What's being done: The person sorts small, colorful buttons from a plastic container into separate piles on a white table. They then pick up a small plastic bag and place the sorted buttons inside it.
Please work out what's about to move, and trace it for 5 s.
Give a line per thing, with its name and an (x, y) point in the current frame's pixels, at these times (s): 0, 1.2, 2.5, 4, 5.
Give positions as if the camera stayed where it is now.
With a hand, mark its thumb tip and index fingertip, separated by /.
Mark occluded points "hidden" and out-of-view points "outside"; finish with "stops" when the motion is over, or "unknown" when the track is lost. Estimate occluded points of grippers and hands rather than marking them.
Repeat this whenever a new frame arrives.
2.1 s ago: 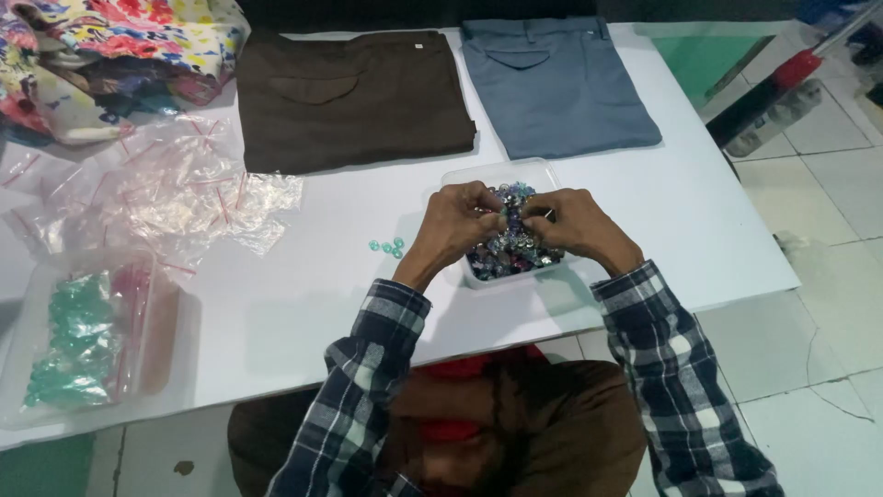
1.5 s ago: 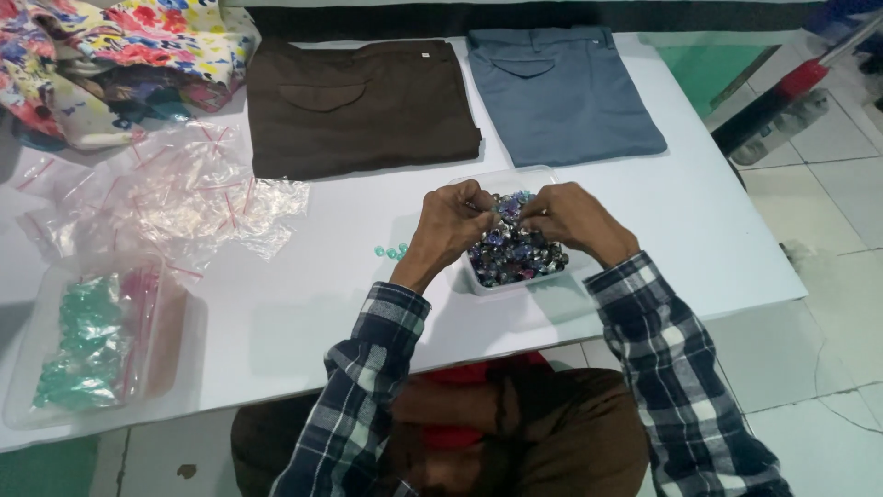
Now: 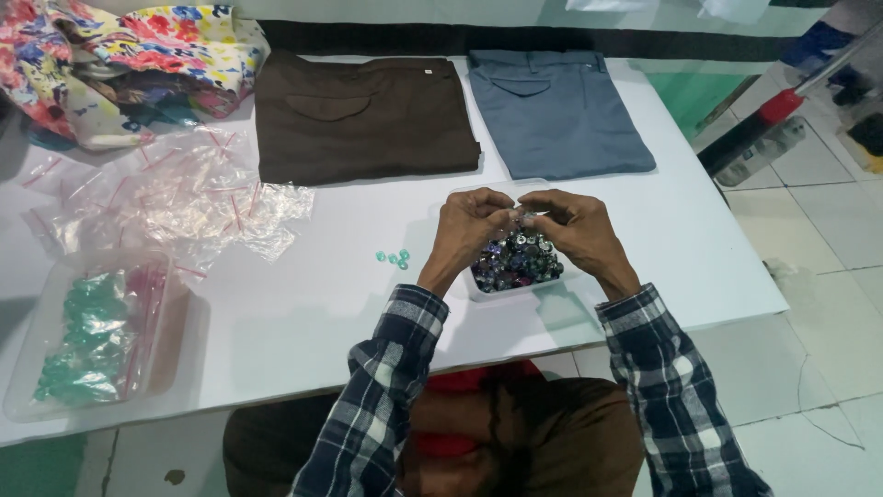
left hand: (517, 216)/(517, 203) (501, 219)/(506, 199) (379, 275)/(378, 248) (383, 278)/(385, 252) (488, 232)/(508, 226)
right hand: (528, 223)/(522, 197) (505, 211)/(502, 206) (384, 277)/(383, 257) (396, 275)/(399, 246) (542, 221)/(528, 214)

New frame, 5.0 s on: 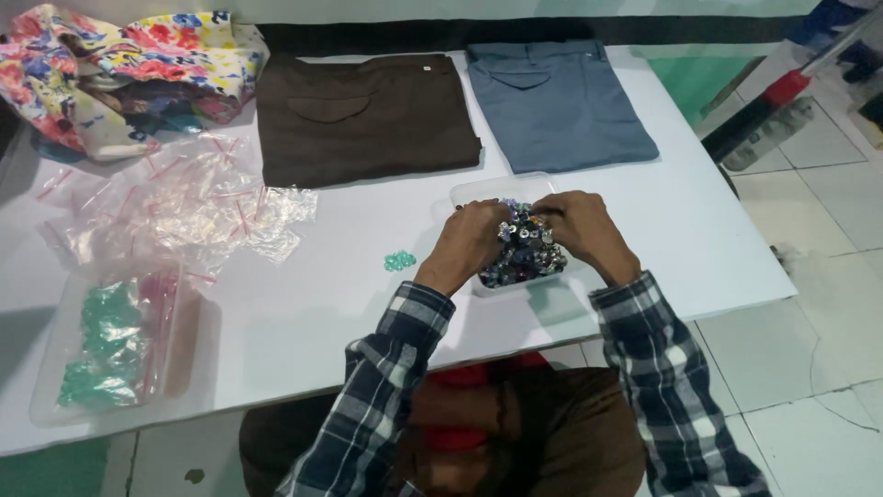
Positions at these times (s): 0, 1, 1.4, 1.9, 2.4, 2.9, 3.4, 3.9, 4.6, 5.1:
left hand: (490, 229)/(510, 222) (489, 236)/(504, 231) (504, 245)/(505, 246) (503, 247)/(494, 249) (500, 244)/(500, 241) (500, 244)/(503, 241) (499, 239)/(508, 241) (498, 244)/(504, 243) (488, 230)/(505, 225) (479, 235)/(500, 219)
right hand: (544, 216)/(530, 209) (523, 234)/(526, 227) (536, 198)/(528, 197) (525, 220)/(524, 211) (540, 198)/(528, 188) (539, 235)/(531, 230) (531, 230)/(528, 219) (535, 219)/(537, 213) (540, 237)/(540, 232) (539, 226)/(541, 218)

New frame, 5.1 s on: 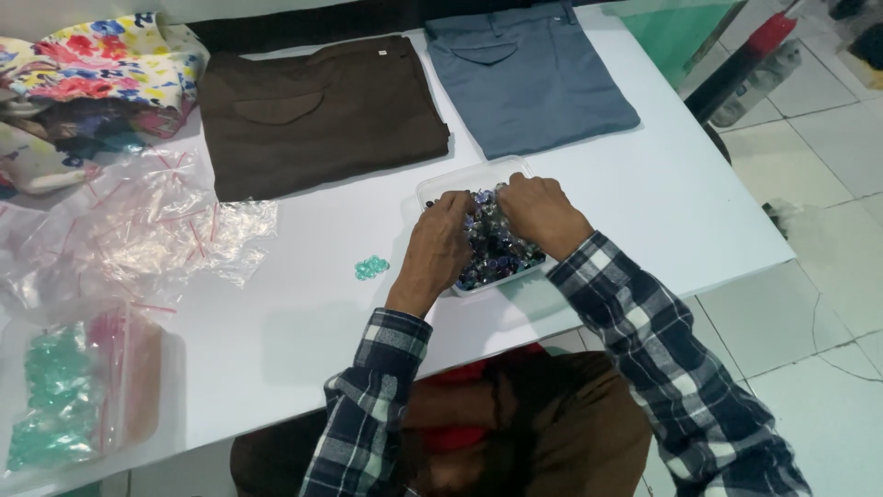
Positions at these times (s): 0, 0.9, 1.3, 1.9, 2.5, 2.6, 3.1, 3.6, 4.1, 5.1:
left hand: (452, 236)/(472, 216) (469, 221)/(472, 186) (480, 213)/(483, 211) (355, 307)/(353, 300) (359, 295)/(345, 275) (357, 293)/(335, 268) (362, 293)/(347, 268) stops
right hand: (518, 216)/(519, 208) (483, 206)/(471, 196) (479, 215)/(475, 203) (368, 306)/(367, 290) (380, 290)/(385, 260) (377, 289)/(387, 252) (377, 287)/(377, 250) (381, 284)/(376, 253) stops

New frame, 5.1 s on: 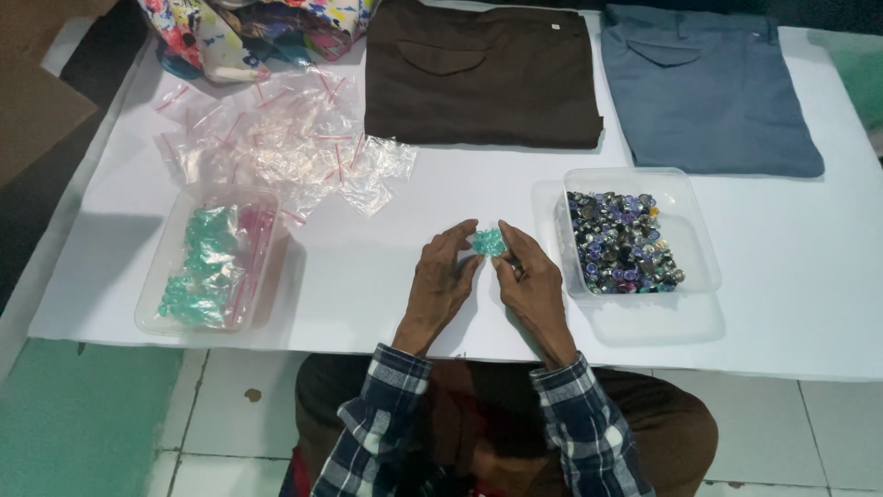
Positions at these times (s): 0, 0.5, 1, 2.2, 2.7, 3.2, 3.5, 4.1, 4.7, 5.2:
left hand: (480, 259)/(476, 224) (477, 260)/(478, 227) (569, 254)/(577, 236) (592, 255)/(616, 250) (591, 257)/(614, 252) (594, 262)/(615, 249) (594, 261)/(615, 249) (596, 256)/(614, 249) (593, 258)/(612, 250) (635, 235)/(647, 213)
right hand: (497, 260)/(501, 221) (500, 260)/(504, 228) (599, 253)/(597, 228) (690, 251)/(671, 250) (677, 243)/(665, 248) (667, 218)/(657, 221) (674, 243)/(667, 235) (649, 212)/(639, 206) (655, 230)/(652, 229) (642, 222)/(634, 213)

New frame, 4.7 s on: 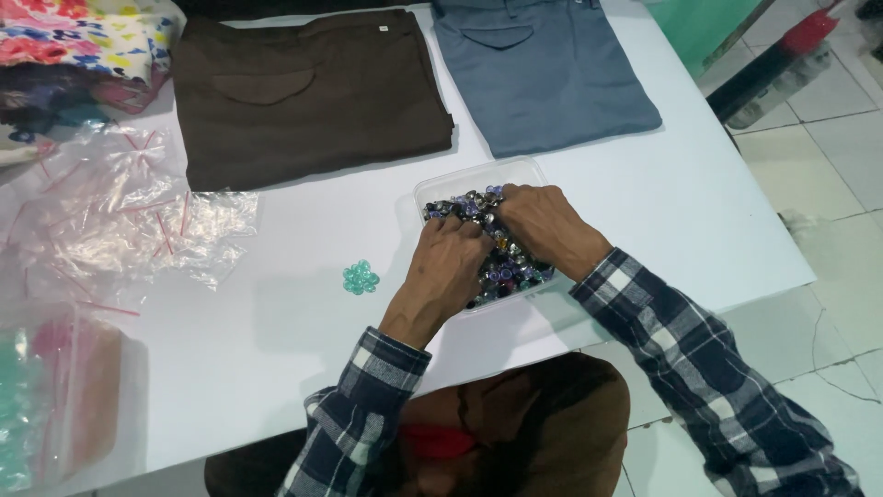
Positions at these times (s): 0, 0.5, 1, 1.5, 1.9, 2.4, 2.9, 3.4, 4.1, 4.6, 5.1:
cluster of teal buttons: (360, 277) (360, 277) (360, 277) (360, 277) (352, 295) (333, 302) (295, 345) stops
small clear zip bag: hidden hidden hidden hidden hidden hidden (203, 244) (203, 244) (225, 235) (223, 233) (154, 262)
left hand: (466, 270)/(484, 255) (490, 242)/(494, 218) (413, 292)/(421, 285) (342, 312)/(340, 302) (341, 321)/(336, 304) (344, 303)/(332, 280) (320, 313)/(312, 286) (245, 304)/(227, 275) (249, 306)/(220, 271) (242, 310)/(215, 272) (173, 301)/(150, 272)
right hand: (522, 222)/(520, 221) (490, 230)/(481, 221) (412, 299)/(410, 273) (350, 317)/(351, 307) (357, 325)/(356, 293) (348, 310)/(355, 272) (348, 305)/(351, 276) (247, 252)/(238, 220) (252, 250)/(256, 241) (249, 237)/(252, 232) (204, 278)/(191, 281)

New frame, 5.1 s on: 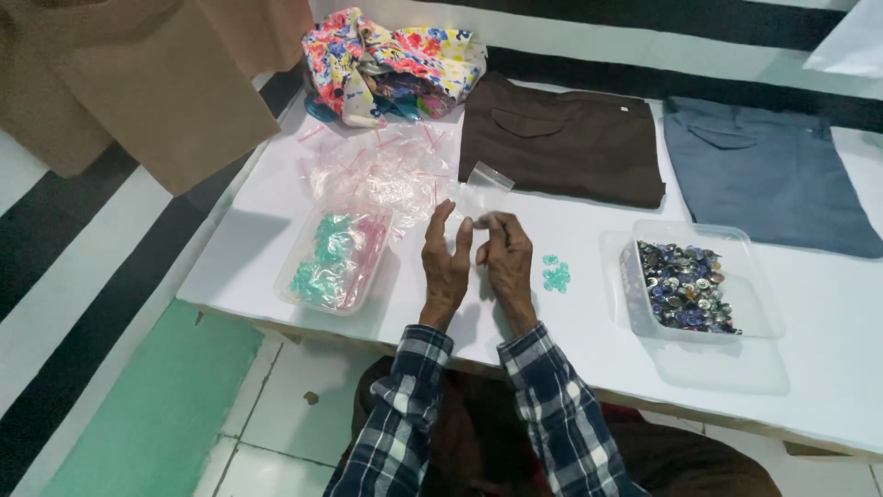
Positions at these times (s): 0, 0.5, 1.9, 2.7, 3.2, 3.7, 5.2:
small clear zip bag: (483, 191) (531, 239) (593, 239) (580, 266) (581, 243) (563, 237) (598, 252)
left hand: (469, 222)/(454, 202) (528, 253)/(529, 238) (570, 251)/(567, 241) (575, 277)/(575, 259) (559, 276)/(580, 257) (556, 261)/(582, 242) (590, 271)/(585, 266)
right hand: (492, 215)/(476, 217) (526, 245)/(524, 233) (600, 259)/(593, 252) (587, 269)/(580, 271) (585, 271)/(575, 268) (583, 272)/(565, 268) (603, 267)/(594, 259)

